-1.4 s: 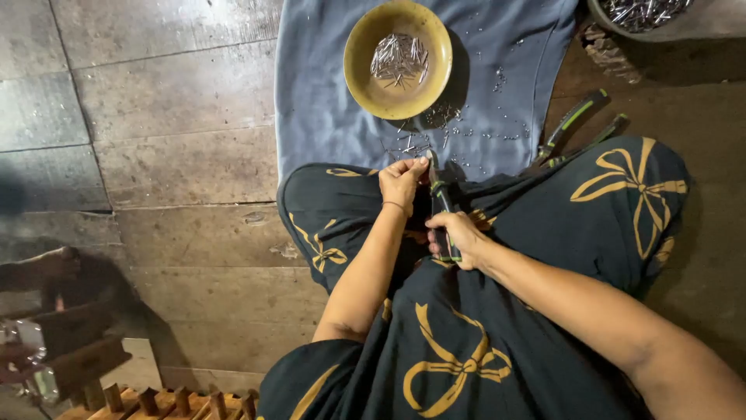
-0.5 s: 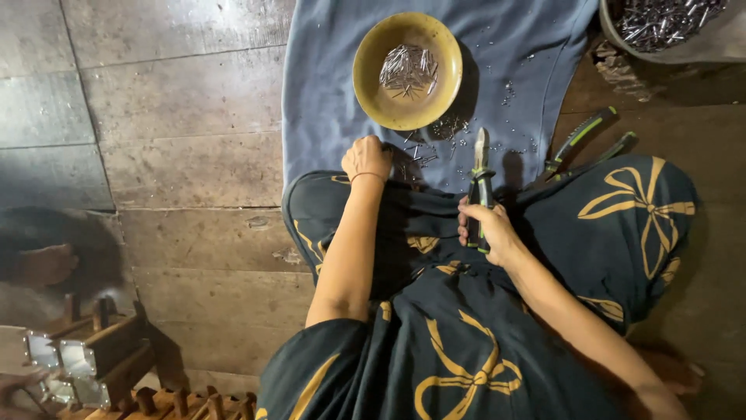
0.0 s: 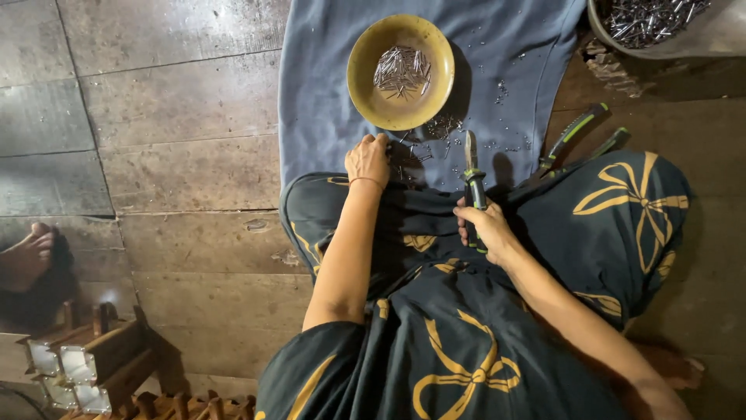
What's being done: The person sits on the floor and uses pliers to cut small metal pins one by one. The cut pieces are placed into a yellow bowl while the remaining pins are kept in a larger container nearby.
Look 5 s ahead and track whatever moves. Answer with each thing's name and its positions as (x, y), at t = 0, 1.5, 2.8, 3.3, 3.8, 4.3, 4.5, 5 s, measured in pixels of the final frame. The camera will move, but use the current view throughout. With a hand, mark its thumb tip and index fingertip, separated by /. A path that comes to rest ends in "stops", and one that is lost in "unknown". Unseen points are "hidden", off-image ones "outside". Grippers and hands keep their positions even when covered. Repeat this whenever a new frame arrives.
black and green cutting pliers: (474, 187) (462, 211) (456, 208) (454, 215) (448, 217) (452, 210) (481, 193) (486, 189)
small metal pin: (386, 139) (433, 168) (439, 162) (438, 173) (433, 177) (417, 155) hidden hidden
left hand: (384, 158)/(385, 146) (432, 174)/(430, 167) (436, 164)/(436, 164) (435, 173)/(435, 175) (429, 175)/(429, 177) (416, 154)/(415, 159) (359, 116)/(357, 115) (377, 154)/(381, 149)
right hand: (455, 209)/(458, 204) (472, 204)/(446, 216) (463, 206)/(428, 217) (435, 232)/(436, 241) (431, 236)/(433, 243) (437, 226)/(435, 234) (464, 209)/(461, 212) (465, 202)/(463, 207)

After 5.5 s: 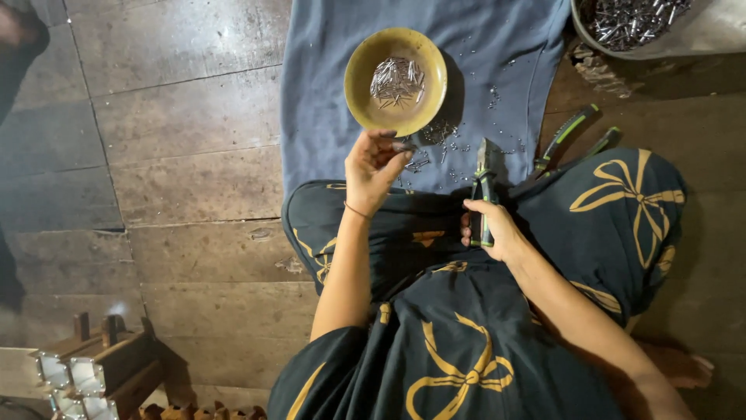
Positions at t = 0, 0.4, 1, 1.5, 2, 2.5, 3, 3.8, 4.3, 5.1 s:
black and green cutting pliers: (484, 190) (486, 190) (484, 190) (486, 190) (472, 202) (467, 207) (461, 207) (453, 205) (450, 207) (490, 188)
small metal pin: (406, 148) (398, 138) (411, 147) (416, 157) (429, 158) (437, 165) (438, 161) (437, 163) (419, 156) hidden
left hand: (412, 154)/(396, 134) (402, 141)/(401, 128) (413, 151)/(404, 114) (418, 160)/(408, 130) (427, 162)/(417, 129) (431, 171)/(429, 140) (436, 166)/(432, 159) (434, 165)/(434, 166) (420, 150)/(420, 158) (405, 150)/(400, 151)
right hand: (463, 202)/(464, 209) (465, 203)/(463, 208) (464, 205)/(465, 211) (491, 199)/(471, 190) (476, 221)/(480, 192) (481, 213)/(453, 205) (479, 204)/(446, 221) (438, 220)/(433, 232) (433, 226)/(436, 231) (468, 204)/(471, 209)

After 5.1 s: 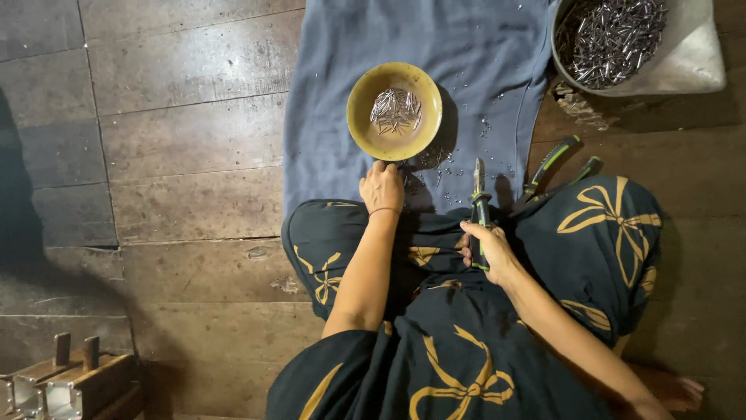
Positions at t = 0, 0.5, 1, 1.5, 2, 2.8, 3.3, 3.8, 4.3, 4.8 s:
black and green cutting pliers: (480, 210) (477, 209) (448, 224) (448, 228) (451, 225) (448, 234) (443, 236) (512, 221) (510, 201) (512, 205)
small metal pin: (394, 166) (397, 170) (414, 179) (420, 188) (429, 185) (432, 194) (422, 193) hidden hidden hidden
left hand: (399, 174)/(395, 174) (399, 182)/(396, 175) (408, 182)/(412, 177) (418, 192)/(417, 189) (429, 189)/(427, 183) (429, 195)/(429, 195) (420, 189)/(420, 192) (280, 113)/(235, 107) outside outside
right hand: (460, 224)/(463, 230) (464, 219)/(465, 228) (459, 236)/(455, 221) (461, 224)/(445, 226) (460, 221)/(439, 244) (427, 247)/(429, 259) (426, 252)/(432, 257) (488, 218)/(483, 221) (495, 208)/(488, 216) (495, 210)/(490, 217)

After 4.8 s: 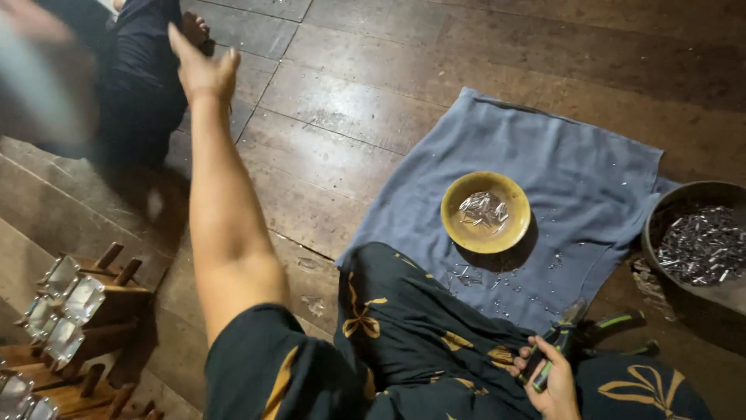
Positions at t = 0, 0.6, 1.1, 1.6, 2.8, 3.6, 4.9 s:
black and green cutting pliers: (557, 341) (555, 349) (553, 351) (555, 337) (539, 327) (507, 323) (488, 325)
right hand: (538, 337)/(531, 341) (537, 342)/(534, 346) (534, 339)/(534, 346) (528, 334)/(527, 341) (512, 331)/(519, 334) (516, 338)/(512, 323) (498, 332)/(505, 323)

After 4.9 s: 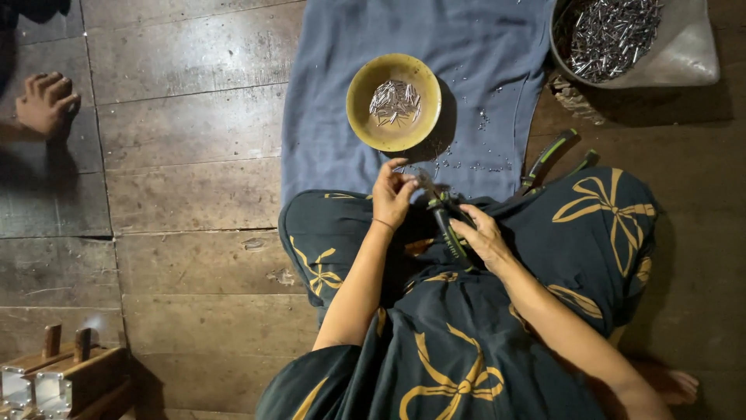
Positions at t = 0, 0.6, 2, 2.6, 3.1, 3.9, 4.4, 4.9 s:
black and green cutting pliers: (446, 217) (452, 209) (444, 215) (456, 207) (455, 206) (482, 192) (466, 195) (456, 199)
left hand: (418, 183)/(407, 159) (431, 180)/(423, 166) (429, 178)/(430, 179) (394, 174)/(394, 170) (397, 195)/(388, 177) (405, 190)/(403, 176) (406, 179)/(401, 173) (405, 185)/(405, 179)
right hand: (457, 220)/(462, 207) (462, 204)/(445, 227) (430, 234)/(436, 246) (440, 223)/(439, 225) (441, 221)/(438, 223) (462, 209)/(464, 206) (459, 206)/(456, 213) (465, 208)/(460, 200)

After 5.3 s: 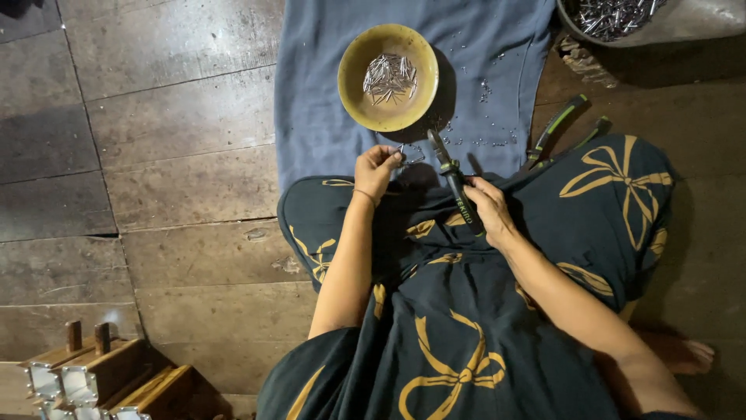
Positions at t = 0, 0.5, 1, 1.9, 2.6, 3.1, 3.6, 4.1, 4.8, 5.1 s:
black and green cutting pliers: (455, 180) (455, 180) (445, 193) (446, 190) (447, 198) (444, 196) (452, 190) stops
yellow bowl: (388, 77) (388, 77) (388, 77) (388, 77) (388, 77) (388, 77) (390, 80) (382, 58) stops
small metal pin: (401, 150) (401, 153) (409, 155) (422, 153) (429, 158) (418, 157) hidden hidden hidden hidden
left hand: (401, 155)/(398, 152) (396, 152)/(395, 151) (411, 155)/(410, 150) (420, 154)/(418, 151) (427, 158)/(427, 158) (418, 155)/(417, 158) (390, 141)/(385, 133) (382, 145)/(382, 119) (425, 137)/(437, 108) (388, 172)/(389, 157)
right hand: (463, 187)/(458, 181) (465, 195)/(455, 182) (452, 202)/(453, 187) (458, 181)/(447, 207) (431, 216)/(436, 223) (430, 216)/(436, 221) (440, 207)/(436, 210) (439, 205)/(434, 207) (438, 203)/(443, 207) (439, 201)/(437, 206)

